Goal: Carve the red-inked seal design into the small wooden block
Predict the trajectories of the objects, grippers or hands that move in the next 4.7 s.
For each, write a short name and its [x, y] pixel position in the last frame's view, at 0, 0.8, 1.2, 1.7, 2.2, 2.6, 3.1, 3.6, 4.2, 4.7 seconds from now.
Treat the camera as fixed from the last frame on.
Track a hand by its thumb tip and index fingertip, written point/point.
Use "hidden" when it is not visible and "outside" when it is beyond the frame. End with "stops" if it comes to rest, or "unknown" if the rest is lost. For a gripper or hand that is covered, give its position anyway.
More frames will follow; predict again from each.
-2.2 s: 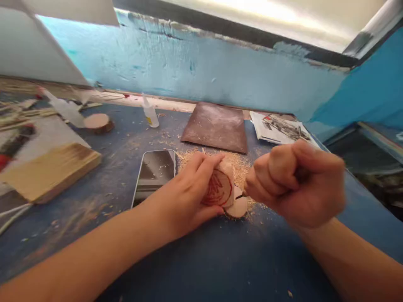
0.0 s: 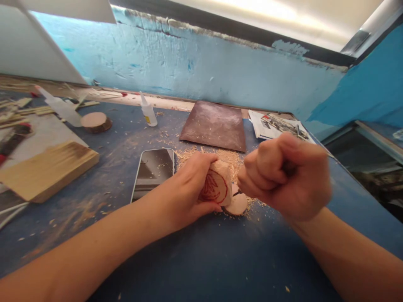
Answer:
wood-handled carving knife: [242, 191] [234, 197] [238, 195] [236, 197] [233, 198] [239, 196] [233, 198] [252, 182] [250, 168] [260, 160]
left hand: [219, 205]/[222, 163] [219, 205]/[221, 164] [220, 205]/[221, 162] [219, 204]/[222, 163] [217, 203]/[224, 165] [218, 204]/[224, 165] [217, 203]/[223, 165] [217, 203]/[221, 161] [218, 200]/[222, 157] [221, 194]/[220, 165]
right hand: [261, 142]/[279, 185] [265, 138]/[281, 180] [258, 137]/[279, 181] [262, 139]/[279, 181] [265, 135]/[281, 180] [266, 136]/[286, 183] [262, 144]/[280, 183] [249, 151]/[240, 173] [232, 168]/[240, 146] [256, 147]/[251, 148]

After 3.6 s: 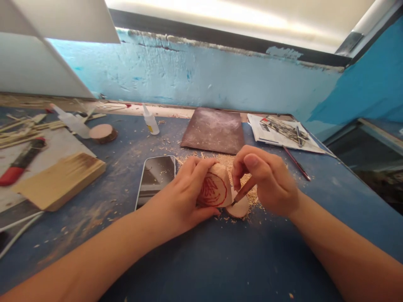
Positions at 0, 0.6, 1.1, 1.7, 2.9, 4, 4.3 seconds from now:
wood-handled carving knife: [248, 186] [247, 173] [254, 165] [253, 185] [271, 173] [266, 173] [265, 175]
left hand: [218, 207]/[220, 165] [219, 204]/[220, 162] [221, 198]/[219, 170] [224, 202]/[214, 195] [228, 203]/[222, 195] [229, 202]/[222, 192] [229, 202]/[224, 191]
right hand: [244, 157]/[237, 177] [230, 173]/[236, 151] [250, 152]/[246, 154] [264, 163]/[262, 185] [281, 131]/[293, 178] [281, 132]/[283, 178] [283, 132]/[294, 176]

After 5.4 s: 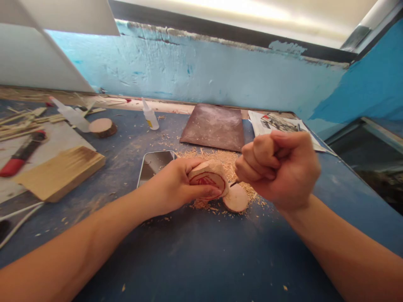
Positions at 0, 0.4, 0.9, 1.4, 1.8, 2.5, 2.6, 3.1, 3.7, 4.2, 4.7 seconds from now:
wood-handled carving knife: [255, 168] [244, 174] [246, 173] [254, 170] [242, 176] [250, 176] [253, 176] [245, 174] [250, 172] [255, 168] [250, 175]
right hand: [265, 136]/[274, 170] [256, 136]/[270, 170] [260, 138]/[273, 172] [263, 135]/[274, 171] [258, 138]/[269, 174] [266, 137]/[282, 177] [280, 128]/[300, 173] [270, 134]/[280, 169] [270, 134]/[281, 169] [268, 132]/[279, 167] [260, 139]/[269, 174]

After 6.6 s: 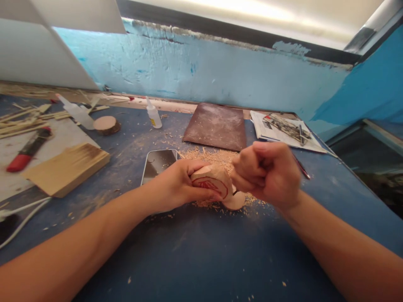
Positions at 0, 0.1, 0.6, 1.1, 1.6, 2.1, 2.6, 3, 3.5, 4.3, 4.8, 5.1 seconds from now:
wood-handled carving knife: [248, 180] [249, 178] [251, 177] [252, 178] [256, 175] [251, 178] [251, 173] [264, 173] [253, 174] [260, 172] [257, 174] [261, 173]
right hand: [266, 132]/[279, 170] [264, 133]/[279, 170] [267, 135]/[281, 173] [262, 137]/[278, 174] [269, 134]/[283, 169] [258, 140]/[271, 175] [260, 140]/[273, 167] [283, 133]/[293, 170] [265, 131]/[279, 168] [263, 136]/[279, 170] [265, 135]/[279, 170] [269, 135]/[282, 170]

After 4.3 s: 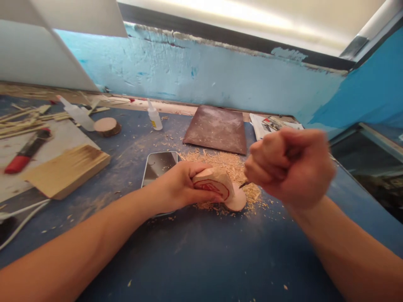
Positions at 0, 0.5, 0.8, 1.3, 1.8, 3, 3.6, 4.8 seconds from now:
wood-handled carving knife: [261, 173] [258, 175] [263, 174] [260, 177] [260, 175] [248, 176] [253, 176] [252, 175]

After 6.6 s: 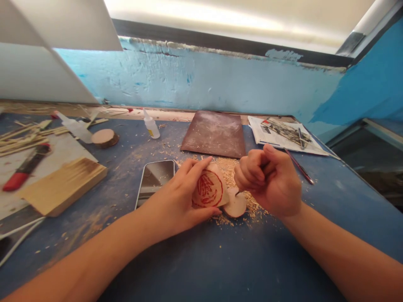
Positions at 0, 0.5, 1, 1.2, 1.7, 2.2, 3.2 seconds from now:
small wooden block with red seal design: [210, 187] [206, 194] [206, 194] [207, 192] [204, 196] [203, 195] [205, 191]
wood-handled carving knife: [252, 181] [246, 180] [247, 198] [251, 201] [248, 213] [241, 220] [253, 148]
left hand: [218, 209]/[212, 159] [220, 213]/[208, 168] [217, 209]/[207, 178] [218, 206]/[210, 182] [216, 205]/[201, 178] [216, 206]/[201, 187] [218, 213]/[207, 169]
right hand: [263, 143]/[266, 182] [239, 165]/[241, 168] [253, 204]/[237, 200] [257, 207]/[238, 196] [257, 223]/[237, 207] [247, 232]/[233, 205] [252, 139]/[256, 138]

